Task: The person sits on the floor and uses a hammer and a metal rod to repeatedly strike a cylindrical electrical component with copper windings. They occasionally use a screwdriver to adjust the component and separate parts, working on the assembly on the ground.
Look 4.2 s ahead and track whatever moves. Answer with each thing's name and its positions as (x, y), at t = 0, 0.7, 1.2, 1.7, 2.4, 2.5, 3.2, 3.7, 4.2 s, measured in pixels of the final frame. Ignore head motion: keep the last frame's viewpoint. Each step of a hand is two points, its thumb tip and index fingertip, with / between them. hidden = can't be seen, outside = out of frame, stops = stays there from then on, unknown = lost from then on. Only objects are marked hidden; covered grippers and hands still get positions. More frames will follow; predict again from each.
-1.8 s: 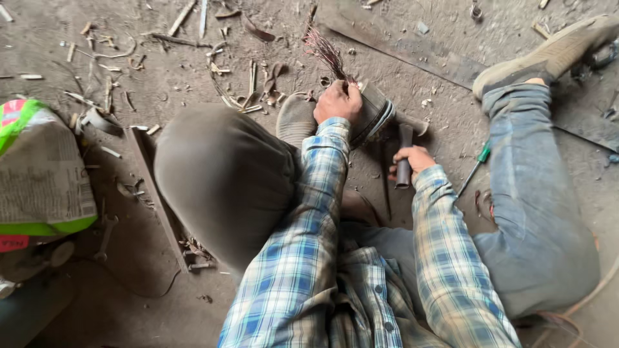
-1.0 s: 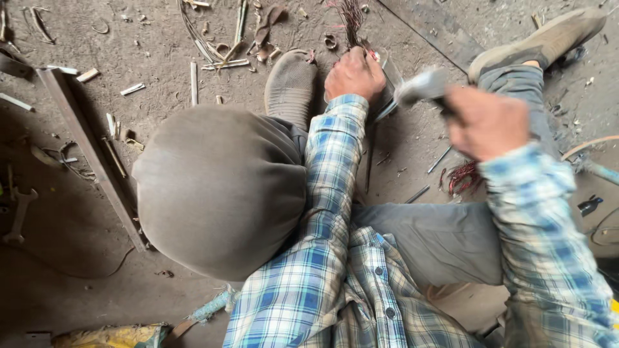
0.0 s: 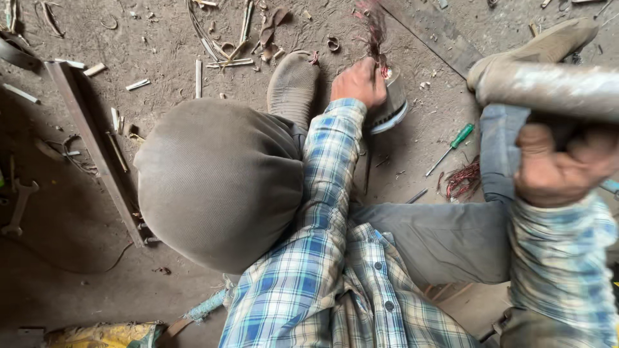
metal hammer: (553, 97) (437, 122) (456, 127) (404, 127) (430, 131) (441, 127) (432, 126) (432, 133) (397, 128)
motor stator with copper windings: (389, 101) (373, 103) (360, 109) (359, 115) (357, 116) (364, 108) (375, 96) (358, 109) (356, 115)
left hand: (378, 73)/(370, 70) (378, 72)/(341, 64) (371, 82)/(339, 64) (365, 85)/(345, 80) (365, 83)/(341, 79) (371, 75)/(348, 66) (375, 71)/(338, 72) (368, 87)/(337, 78) (375, 92)/(347, 78)
right hand: (469, 132)/(484, 117) (439, 146)/(453, 135) (456, 148)/(462, 143) (415, 150)/(416, 126) (430, 153)/(440, 139) (437, 150)/(451, 136) (431, 149)/(443, 136) (438, 153)/(444, 141) (406, 145)/(410, 130)

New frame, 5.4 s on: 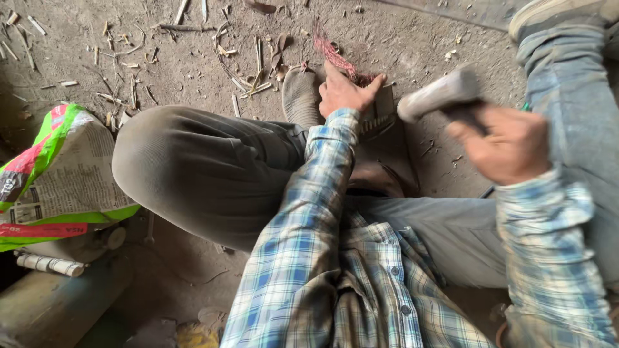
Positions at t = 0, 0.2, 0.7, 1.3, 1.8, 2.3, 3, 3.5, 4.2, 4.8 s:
metal hammer: (447, 100) (470, 78) (471, 65) (443, 95) (445, 94) (447, 90) (473, 40) (476, 5) (477, 65) (450, 47)
motor stator with copper windings: (375, 108) (371, 111) (369, 114) (368, 116) (364, 120) (375, 79) (378, 79) (382, 84) (362, 88) (362, 92)
left hand: (385, 78)/(323, 59) (374, 80)/(332, 75) (370, 82)/(340, 80) (357, 82)/(324, 89) (381, 85)/(351, 86) (377, 44)/(348, 51) (362, 42)/(356, 53) (368, 47)/(363, 52) (347, 59)/(332, 68) (358, 50)/(341, 53)
right hand: (456, 126)/(463, 113) (454, 109)/(461, 110) (459, 106)/(476, 115) (441, 120)/(459, 100) (444, 117)/(458, 97) (447, 115)/(462, 96) (463, 74)/(470, 70) (473, 45)/(479, 43) (473, 91)/(492, 81) (458, 77)/(469, 71)

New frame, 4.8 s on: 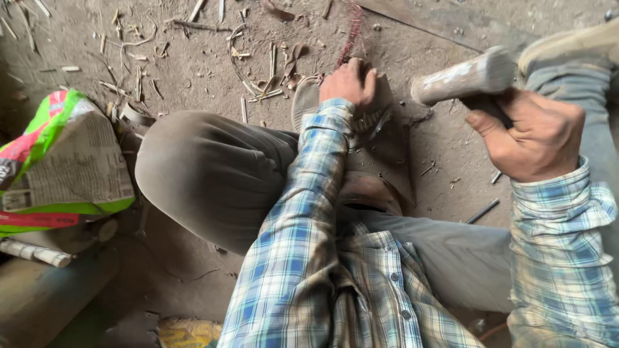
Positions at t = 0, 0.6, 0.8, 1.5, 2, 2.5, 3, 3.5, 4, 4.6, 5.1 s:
metal hammer: (469, 85) (483, 44) (392, 115) (419, 128) (400, 119) (399, 126) (479, 99) (444, 91) (448, 95) (460, 104) (451, 94)
motor stator with copper windings: (371, 108) (377, 108) (372, 118) (368, 112) (367, 118) (365, 119) (370, 119) (384, 116) (377, 112) (368, 118) (370, 122)
left hand: (373, 68)/(354, 67) (373, 76)/(363, 75) (375, 81)/(367, 77) (362, 82)/(357, 73) (366, 88)/(361, 77) (363, 92)/(361, 80) (361, 94)/(359, 87) (408, 98)/(386, 76) (404, 95)/(374, 77) (381, 92)/(354, 79) (387, 98)/(364, 83)
right hand: (473, 115)/(484, 110) (460, 91)/(463, 92) (405, 127)/(406, 109) (434, 141)/(435, 124) (411, 135)/(420, 121) (416, 134)/(433, 130) (481, 129)/(497, 118) (439, 97)/(447, 85) (438, 109)/(450, 97) (463, 121)/(474, 109) (461, 116)/(466, 107)

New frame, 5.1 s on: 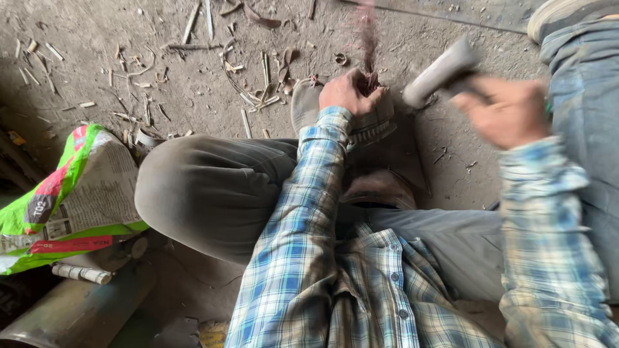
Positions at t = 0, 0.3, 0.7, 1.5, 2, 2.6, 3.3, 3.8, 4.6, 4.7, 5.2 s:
metal hammer: (447, 77) (396, 126) (495, 57) (476, 73) (433, 112) (481, 82) stops
motor stator with copper windings: (370, 116) (367, 121) (373, 117) (371, 118) (372, 118) (374, 115) (371, 92) (368, 85) (368, 88) stops
slotted steel lamination rings: hidden hidden (406, 137) (406, 137) (406, 137) (406, 137) (396, 140) (394, 141) (411, 133) (421, 124) (422, 126)
left hand: (384, 89)/(360, 77) (384, 93)/(364, 80) (380, 90)/(359, 76) (380, 91)/(353, 73) (379, 94)/(354, 78) (379, 86)/(351, 71) (362, 52)/(335, 59) (345, 38)/(327, 50) (340, 42)/(329, 55) (340, 42)/(332, 54) (342, 44)/(325, 61)
right hand: (460, 100)/(466, 89) (409, 131)/(415, 120) (490, 88)/(503, 80) (476, 98)/(481, 88) (441, 133)/(448, 113) (417, 132)/(427, 98) (458, 146)/(455, 147) (415, 139)/(415, 132) (418, 134)/(420, 124) (438, 126)/(440, 109) (443, 120)/(449, 105)

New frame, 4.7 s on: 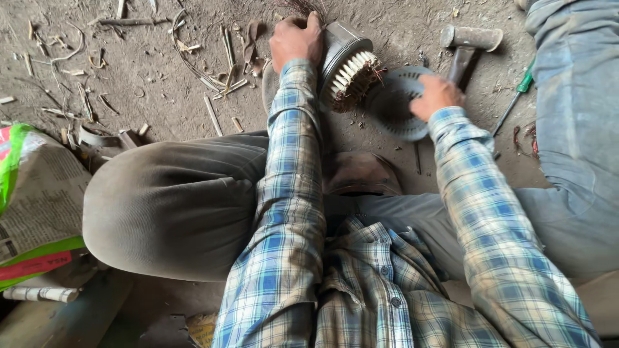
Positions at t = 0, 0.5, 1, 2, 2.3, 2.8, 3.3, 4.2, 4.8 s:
motor stator with copper windings: (347, 66) (348, 69) (356, 61) (357, 59) (379, 73) (374, 70) stops
thin metal rod: (417, 153) (417, 153) (417, 153) (417, 153) (417, 153) (417, 153) (417, 153) (417, 153) (444, 93)
slotted steel lamination rings: (402, 102) (403, 104) (461, 95) hidden hidden hidden hidden outside outside
left hand: (312, 13)/(304, 26) (315, 15)/(296, 35) (318, 9)/(305, 26) (325, 7)/(312, 24) (375, 24)/(343, 39) (359, 36)/(334, 28) (357, 45)/(335, 33) (354, 37)/(325, 31) (355, 39)/(329, 33)
right hand: (419, 104)/(421, 85) (424, 97)/(430, 80) (476, 107)/(502, 95) (448, 15)/outside (442, 103)/(457, 78) (380, 101)/(401, 55) (377, 88)/(399, 42) (415, 91)/(421, 82) (432, 60)/(428, 78)

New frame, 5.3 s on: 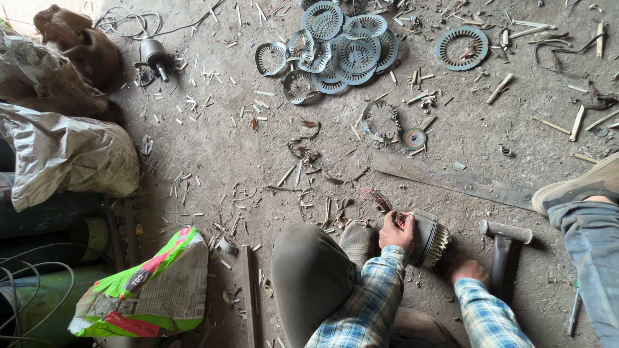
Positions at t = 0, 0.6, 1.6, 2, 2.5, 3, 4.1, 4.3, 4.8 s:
motor stator with copper windings: (425, 240) (427, 240) (430, 238) (430, 238) (431, 239) (433, 240) (432, 232) (432, 232) (437, 234)
thin metal rod: (457, 259) (483, 269) (358, 216) (357, 215) (340, 214) (373, 208) (375, 223) (379, 224) (359, 224)
left hand: (411, 216)/(395, 211) (415, 212)/(394, 207) (422, 226)/(407, 230) (422, 227)/(407, 230) (424, 226)/(407, 229) (426, 234)/(408, 232) (424, 217)/(409, 224) (424, 217)/(409, 224) (428, 220)/(410, 226)
right hand: (451, 258)/(462, 266) (552, 236)/(554, 237) (506, 231)/(495, 227) (501, 235)/(490, 225) (473, 234)/(463, 229) (387, 226)/(394, 226) (491, 249)/(484, 255) (499, 254)/(490, 259) (466, 238)/(466, 252)

